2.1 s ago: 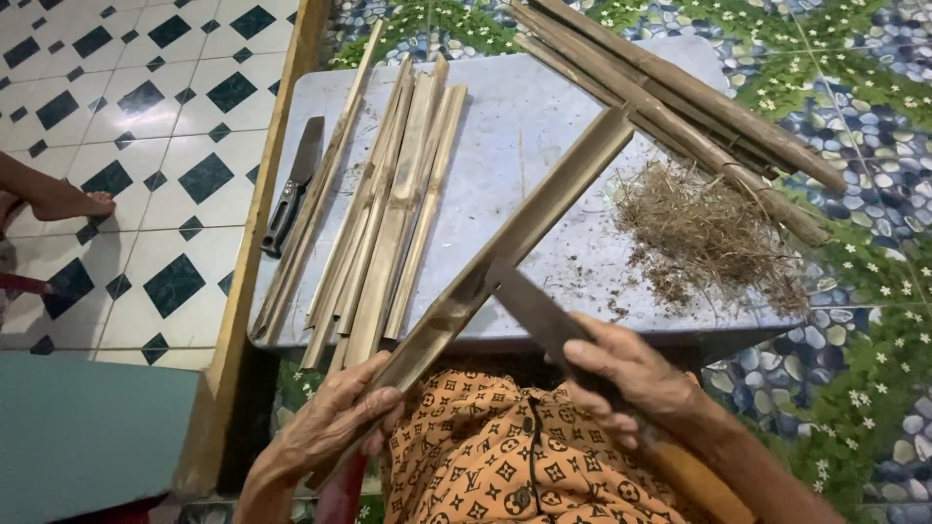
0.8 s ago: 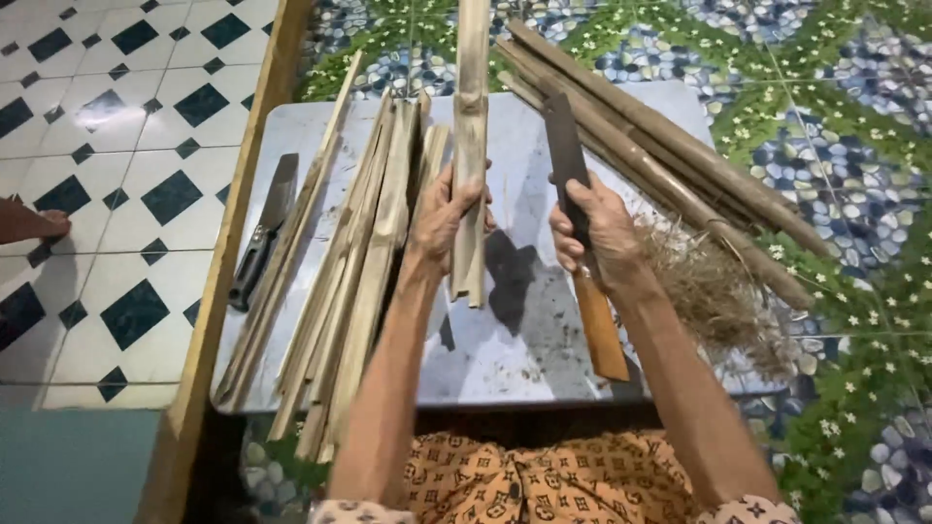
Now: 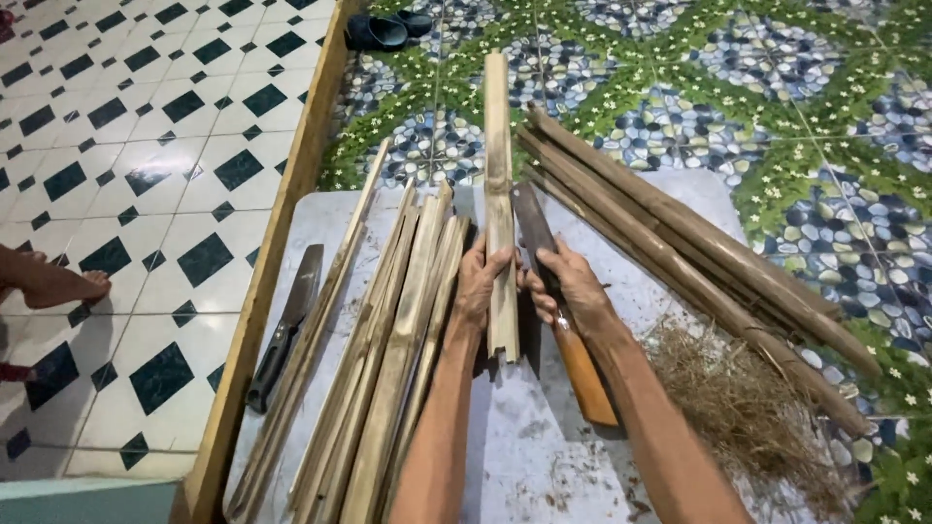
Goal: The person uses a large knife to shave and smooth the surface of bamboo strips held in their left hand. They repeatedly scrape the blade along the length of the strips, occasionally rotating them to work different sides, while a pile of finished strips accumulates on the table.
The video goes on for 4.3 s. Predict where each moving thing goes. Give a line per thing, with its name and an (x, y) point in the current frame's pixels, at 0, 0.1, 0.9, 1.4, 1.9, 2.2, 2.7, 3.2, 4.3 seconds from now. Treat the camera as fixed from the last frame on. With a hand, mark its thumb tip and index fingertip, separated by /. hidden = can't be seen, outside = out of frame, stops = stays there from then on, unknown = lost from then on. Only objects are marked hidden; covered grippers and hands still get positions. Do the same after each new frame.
pale split bamboo strip: (499, 211) (502, 207) (509, 208) (517, 214) (514, 215) (509, 216) (495, 215) (479, 211) (353, 341)
left hand: (513, 243)/(510, 243) (514, 248)/(511, 243) (522, 246)/(521, 238) (540, 247)/(534, 237) (543, 245)/(534, 235) (535, 245)/(528, 236) (531, 240)/(525, 232) (491, 296)/(486, 267) (428, 403)/(426, 354)
right hand: (537, 249)/(540, 235) (538, 256)/(531, 241) (545, 257)/(537, 241) (541, 253)/(537, 240) (541, 251)/(545, 238) (536, 252)/(538, 242) (535, 253)/(536, 242) (535, 249)/(530, 235) (519, 259)/(528, 261)

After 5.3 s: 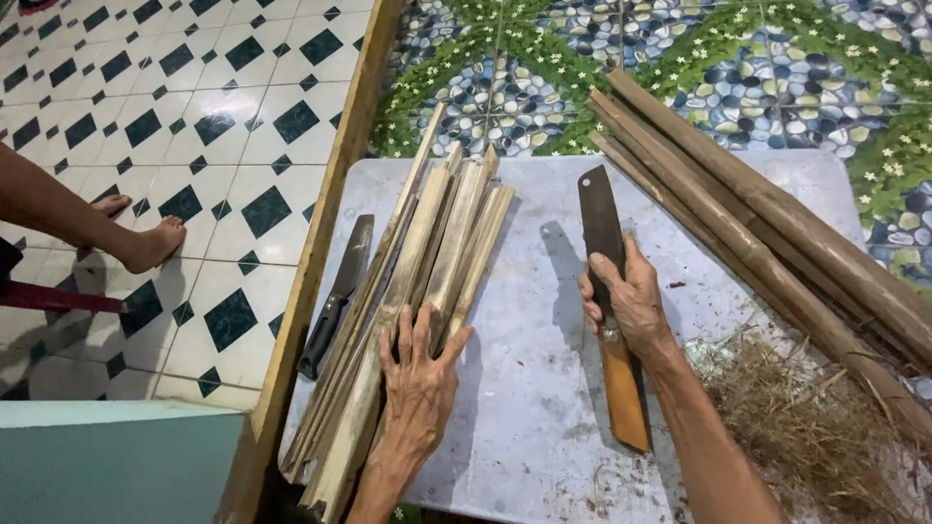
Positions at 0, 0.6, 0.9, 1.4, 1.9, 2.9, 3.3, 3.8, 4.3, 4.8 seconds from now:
large knife with orange wooden handle: (612, 306) (612, 321) (613, 302) (607, 287) (600, 288) (603, 311) (618, 349) (620, 293) (610, 307) (641, 334)
pale split bamboo strip: (390, 323) (393, 324) (385, 303) stops
brown split bamboo strip with pointed end: (779, 207) (779, 207) (779, 207) (779, 207) (779, 207) (832, 233) (758, 143) (508, 261) (501, 286) (538, 303)
left hand: (443, 358)/(469, 324) (471, 361)/(482, 330) (560, 329)/(573, 296) (745, 301)/(777, 277) (754, 272)/(773, 259) (824, 224)/(837, 213) (738, 155)/(778, 140) (534, 228)/(532, 233) (499, 296)/(508, 305) (506, 377)/(503, 382)
right hand: (590, 255)/(596, 256) (591, 260)/(594, 259) (593, 251)/(597, 251) (592, 254)/(601, 228) (589, 253)/(600, 232) (597, 244)/(617, 224) (598, 245)/(608, 222) (635, 236)/(628, 224) (608, 251)/(591, 222) (623, 274)/(614, 212)

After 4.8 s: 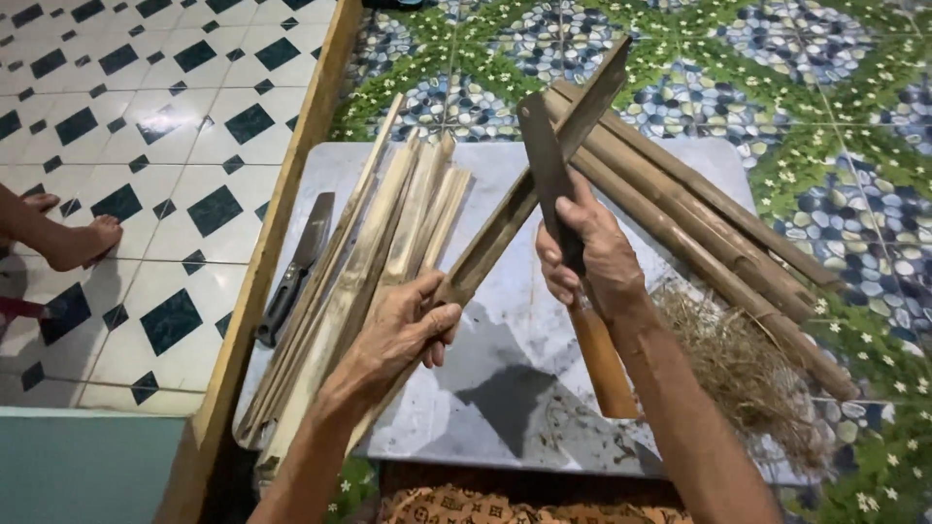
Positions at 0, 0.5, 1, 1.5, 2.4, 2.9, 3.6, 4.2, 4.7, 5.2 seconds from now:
large knife with orange wooden handle: (572, 259) (580, 483) outside outside outside outside outside outside outside (624, 492)
brown split bamboo strip with pointed end: (488, 245) (495, 316) (493, 428) (486, 459) (464, 510) (470, 481) (452, 468) (399, 515) (360, 511) (316, 471)
left hand: (461, 306)/(458, 314) (454, 371)/(452, 386) (452, 482)/(455, 463) (443, 512)/(440, 502) outside outside (408, 523)/(416, 498) outside outside (383, 508)/(363, 504)
right hand: (555, 202)/(548, 160) (543, 441)/(518, 411) outside/(545, 512) outside (638, 494)/(613, 465) (670, 518)/(646, 435) outside/(563, 494) (626, 510)/(604, 469) (739, 469)/(743, 464) (585, 519)/(585, 481)

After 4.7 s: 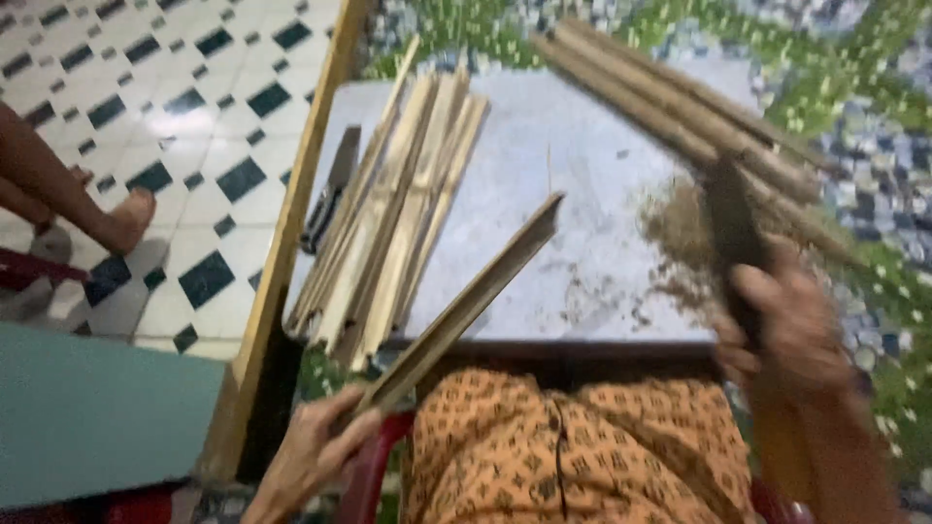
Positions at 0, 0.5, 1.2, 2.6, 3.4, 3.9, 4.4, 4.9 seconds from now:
large knife with orange wooden handle: (760, 327) (637, 325) (649, 314) (607, 428) (603, 464) (600, 462) (599, 452) (597, 463)
brown split bamboo strip with pointed end: (400, 378) (368, 309) (602, 200) (524, 231) (542, 269) (523, 292) (571, 256) (564, 255)
left hand: (361, 434)/(378, 416) (429, 326)/(411, 329) (603, 360)/(584, 289) (471, 374)/(484, 364) (424, 431)/(442, 411) (392, 461)/(420, 454) (432, 417)/(451, 409) (428, 413)/(445, 397)
right hand: (736, 278)/(739, 275) (604, 352)/(603, 326) (608, 284)/(615, 313) (562, 379)/(539, 371) (546, 416)/(513, 391) (555, 410)/(526, 392) (548, 405)/(521, 393) (548, 417)/(522, 385)

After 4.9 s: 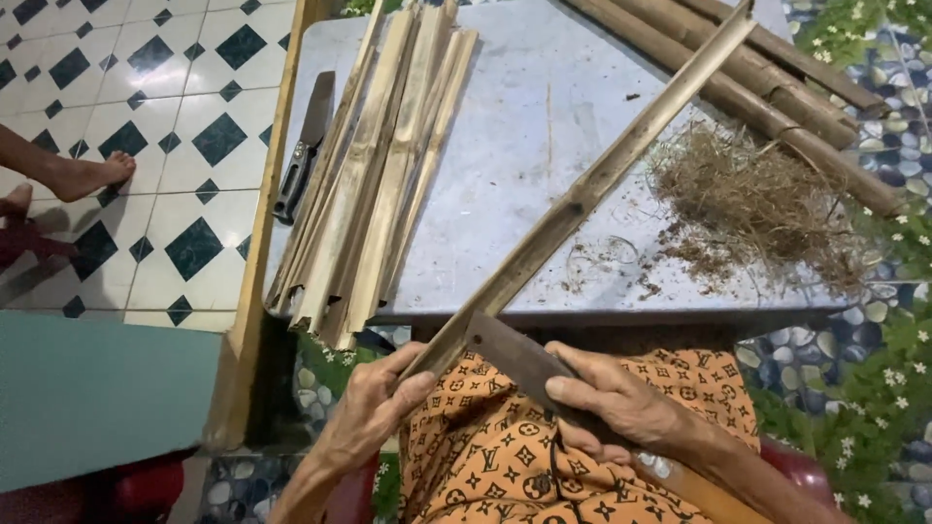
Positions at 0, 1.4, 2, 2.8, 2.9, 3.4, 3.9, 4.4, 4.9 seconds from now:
large knife with orange wooden handle: (612, 434) (610, 450) (642, 408) (642, 428) (673, 384) (656, 408) (633, 430) (664, 377) (679, 379)
brown split bamboo strip with pointed end: (575, 204) (532, 243) (505, 264) (552, 200) (549, 219) (564, 198) (572, 190) (557, 204) (560, 217)
left hand: (427, 384)/(446, 364) (401, 426)/(427, 410) (384, 443)/(407, 432) (414, 399)/(435, 389) (415, 400)/(436, 391) (417, 389)/(439, 372) (421, 386)/(434, 356) (422, 386)/(433, 356) (417, 397)/(441, 393)
right hand: (559, 387)/(529, 351) (551, 396)/(524, 391) (579, 348)/(555, 306) (574, 360)/(543, 339) (594, 329)/(565, 301) (582, 352)/(548, 333) (568, 365)/(535, 344) (599, 326)/(566, 303) (626, 314)/(596, 289)

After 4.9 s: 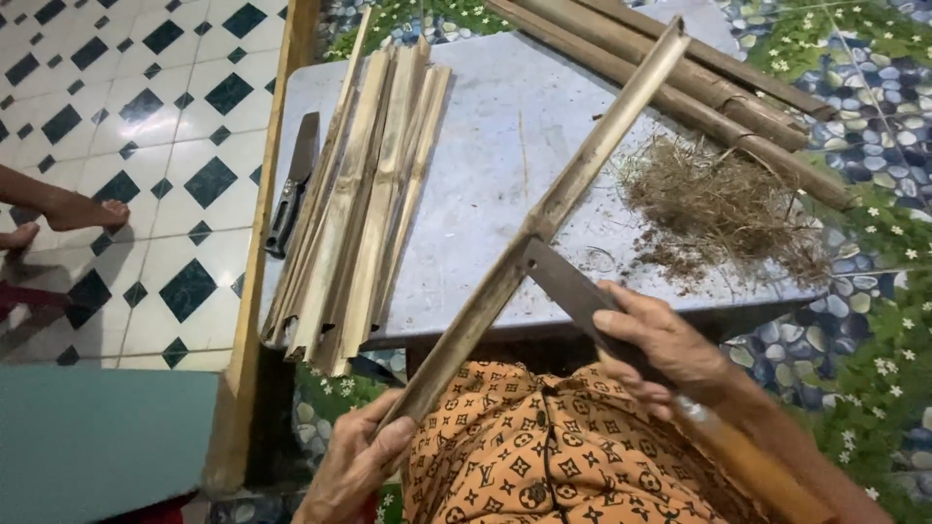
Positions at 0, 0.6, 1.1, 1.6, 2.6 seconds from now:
large knife with orange wooden handle: (655, 378) (630, 419) (632, 410) (695, 333) (656, 361)
brown split bamboo strip with pointed end: (534, 236) (553, 226) (559, 242) (551, 254) (547, 287)
left hand: (410, 417)/(434, 413) (419, 413)/(443, 408) (424, 417)/(450, 406) (406, 433)/(435, 432) (397, 444)/(420, 412)
right hand: (600, 320)/(572, 300) (558, 360)/(538, 345) (579, 337)/(543, 330) (656, 264)/(632, 257) (618, 304)/(598, 247)

